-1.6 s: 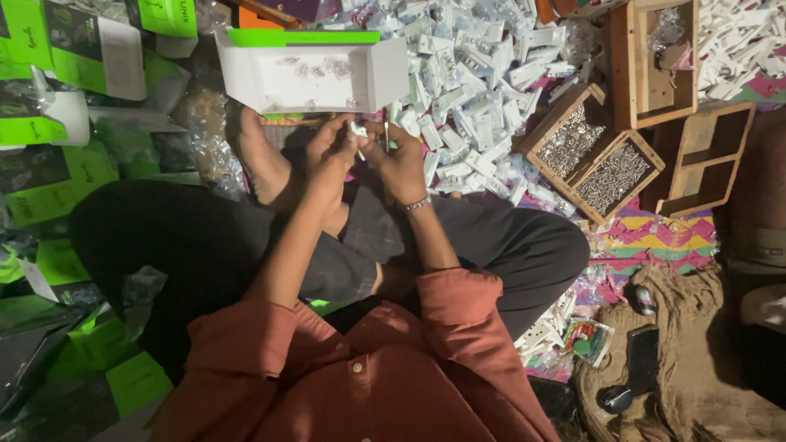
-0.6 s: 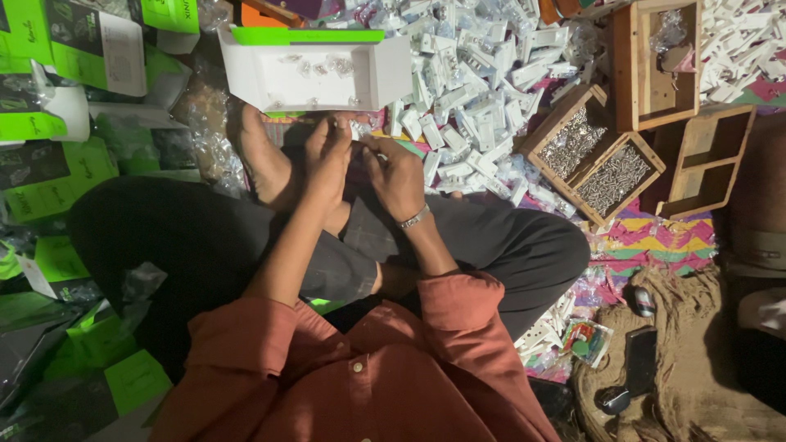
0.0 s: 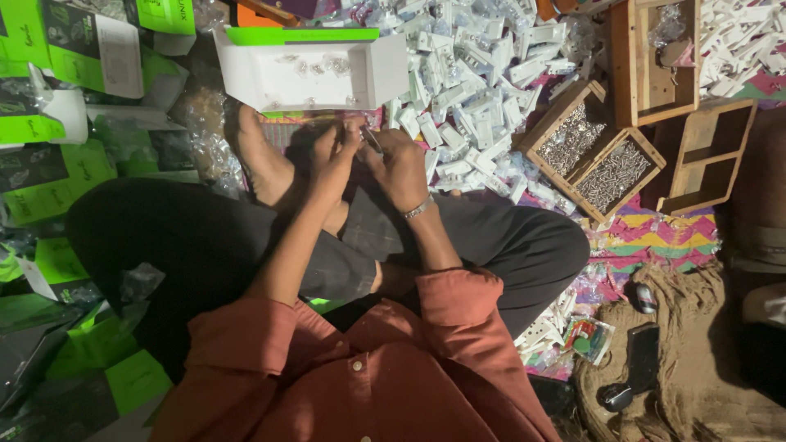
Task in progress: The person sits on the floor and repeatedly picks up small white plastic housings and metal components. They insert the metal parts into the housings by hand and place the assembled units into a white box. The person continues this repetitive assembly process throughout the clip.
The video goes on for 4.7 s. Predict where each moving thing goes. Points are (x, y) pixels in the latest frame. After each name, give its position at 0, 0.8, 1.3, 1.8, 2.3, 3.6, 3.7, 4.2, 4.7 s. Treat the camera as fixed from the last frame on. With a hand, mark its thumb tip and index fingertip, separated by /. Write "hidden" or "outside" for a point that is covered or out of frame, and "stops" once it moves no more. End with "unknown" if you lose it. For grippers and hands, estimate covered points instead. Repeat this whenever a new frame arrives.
small white plastic housing: (361, 131) (349, 131) (332, 138) (345, 137) (351, 140) hidden hidden (352, 128) (384, 132)
green-handled screwdriver: (373, 141) hidden hidden (400, 147) (395, 137) hidden hidden (387, 134) (407, 121)
left hand: (355, 127)/(364, 123) (349, 135)/(353, 117) (352, 141)/(336, 119) (362, 135)/(352, 129) (367, 138)/(357, 129) (380, 140)/(368, 131) (372, 137)/(365, 122) (364, 128)/(356, 113) (385, 140)/(382, 121)
right hand: (366, 147)/(373, 140) (417, 114)/(414, 116) (461, 144)/(464, 121) (408, 162)/(417, 156) (386, 138)/(385, 130) (334, 81)/(330, 68) (329, 124)/(317, 109) (380, 146)/(384, 147) (407, 117)/(401, 124)

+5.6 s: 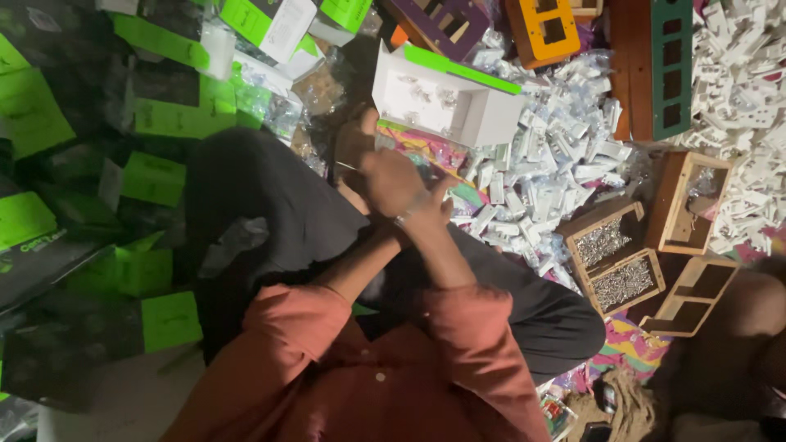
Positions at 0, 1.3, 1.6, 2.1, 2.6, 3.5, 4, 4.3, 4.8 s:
small white plastic housing: hidden (420, 177) (416, 191) (416, 179) (425, 160) hidden hidden hidden (400, 169)
green-handled screwdriver: (351, 168) hidden hidden hidden hidden hidden hidden hidden (440, 185)
left hand: (449, 206)/(453, 183) (434, 172)/(432, 160) (428, 171)/(433, 167) (417, 154)/(427, 157) (420, 157)/(419, 152) (731, 190)/outside (399, 202)/(402, 182) (418, 196)/(429, 170) (410, 170)/(410, 155)
right hand: (363, 176)/(363, 170) (470, 177)/(466, 177) (449, 174)/(445, 176) (451, 174)/(449, 175) (456, 172)/(454, 180) (424, 144)/(426, 136) (407, 166)/(433, 163) (476, 192)/(489, 183) (451, 196)/(459, 189)

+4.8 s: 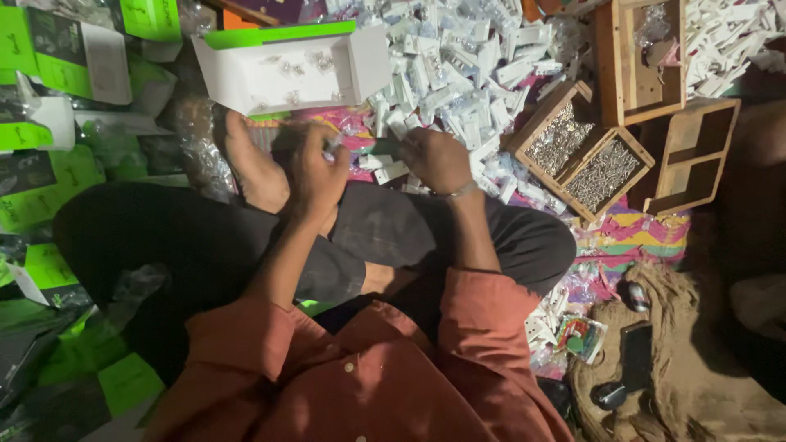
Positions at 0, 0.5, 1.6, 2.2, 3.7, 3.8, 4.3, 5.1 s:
small white plastic housing: (332, 150) (369, 137) (343, 138) (343, 130) (356, 137) (357, 135) (365, 130) (365, 131)
green-handled screwdriver: (383, 147) (388, 142) (367, 140) (382, 148) (373, 144) (373, 143) (383, 140) (383, 134)
left hand: (342, 147)/(335, 131) (362, 139)/(376, 139) (347, 151)/(350, 125) (340, 128)/(346, 113) (354, 141)/(362, 131) (354, 139)/(362, 129) (369, 140)/(364, 120) (367, 135)/(363, 123)
right hand: (398, 154)/(405, 144) (373, 150)/(383, 162) (367, 145)/(367, 138) (360, 168)/(359, 157) (367, 154)/(372, 149) (368, 152)/(373, 146) (370, 145)/(380, 145) (376, 147)/(382, 143)

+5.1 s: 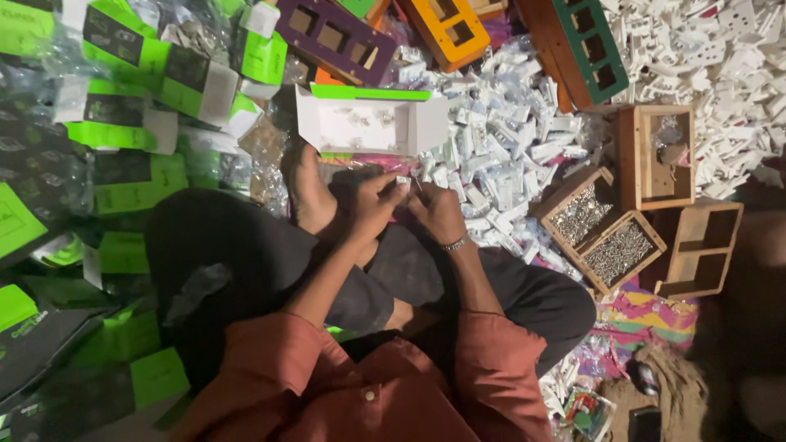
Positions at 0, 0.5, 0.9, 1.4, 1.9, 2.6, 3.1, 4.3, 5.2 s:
right hand: (410, 197)/(416, 195) (410, 201)/(416, 193) (407, 200)/(411, 188) (406, 200)/(409, 189) (409, 200)/(412, 188) (426, 191)/(427, 172) (410, 194)/(413, 189) (401, 195)/(408, 186) (428, 177)/(428, 177)

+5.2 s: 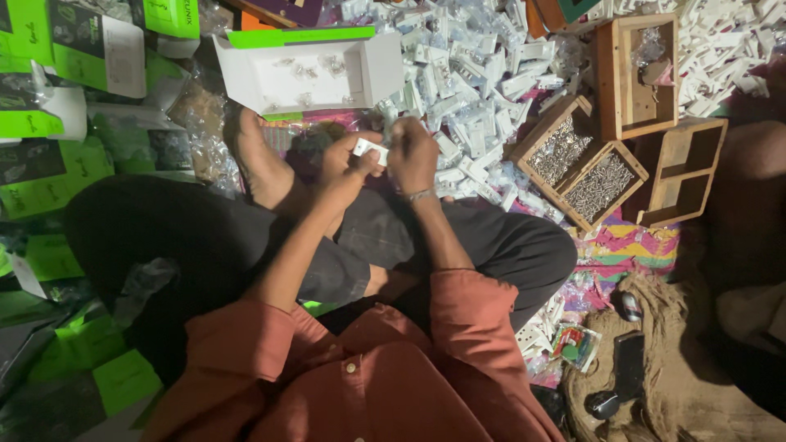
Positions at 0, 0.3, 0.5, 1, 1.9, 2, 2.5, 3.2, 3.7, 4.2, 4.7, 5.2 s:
small white plastic housing: (371, 151) (357, 141) (360, 145) (357, 142) (335, 121) (345, 127) (338, 125) (346, 158) (376, 161) (399, 170) hidden hidden
small white plastic housing: hidden hidden hidden hidden hidden hidden hidden hidden hidden (419, 136) (374, 141) (364, 132)
left hand: (377, 150)/(378, 140) (366, 145)/(365, 133) (368, 146)/(364, 138) (361, 137)/(367, 135) (338, 125)/(337, 111) (343, 129)/(344, 114) (335, 127)/(334, 113) (344, 136)/(353, 132) (339, 133)/(360, 127) (357, 139)/(354, 134) (365, 139)/(374, 128) (356, 134)/(358, 124)
right hand: (396, 129)/(396, 129) (382, 132)/(383, 127) (378, 131)/(382, 151) (370, 142)/(371, 141) (369, 181)/(378, 176) (365, 183)/(372, 177) (355, 164)/(353, 165) (368, 122)/(381, 91) (377, 168)/(384, 146) (406, 146)/(424, 117) (380, 159)/(376, 136) (384, 136)/(395, 129)

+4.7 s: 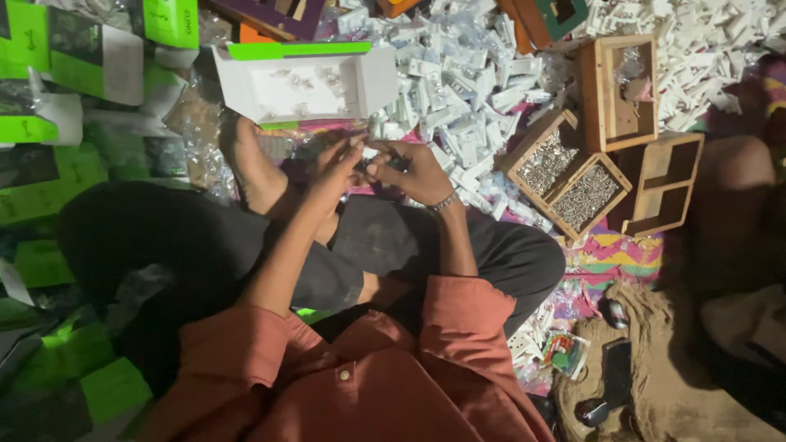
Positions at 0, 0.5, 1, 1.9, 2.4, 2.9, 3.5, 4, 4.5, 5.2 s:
small white plastic housing: (367, 151) (358, 142) (351, 155) (345, 144) (348, 144) (351, 147) (351, 147) (336, 146) stops
green-handled screwdriver: hidden (380, 146) (371, 151) (363, 158) (363, 158) (370, 152) (363, 161) (365, 151) (381, 158) (351, 157)
left hand: (358, 149)/(367, 138) (350, 144)/(352, 134) (354, 150)/(357, 131) (345, 142)/(352, 132) (355, 150)/(361, 140) (355, 151)/(354, 143) (350, 150)/(352, 137) (334, 140)/(337, 129) (341, 138)/(340, 126) (338, 142)/(338, 148)
right hand: (374, 168)/(369, 146) (377, 146)/(388, 139) (369, 156)/(369, 146) (354, 165)/(359, 161) (356, 163)/(362, 163) (365, 158)/(369, 156) (357, 167)/(359, 159) (362, 162)/(359, 157) (359, 171)/(353, 153) (359, 152)/(353, 153)

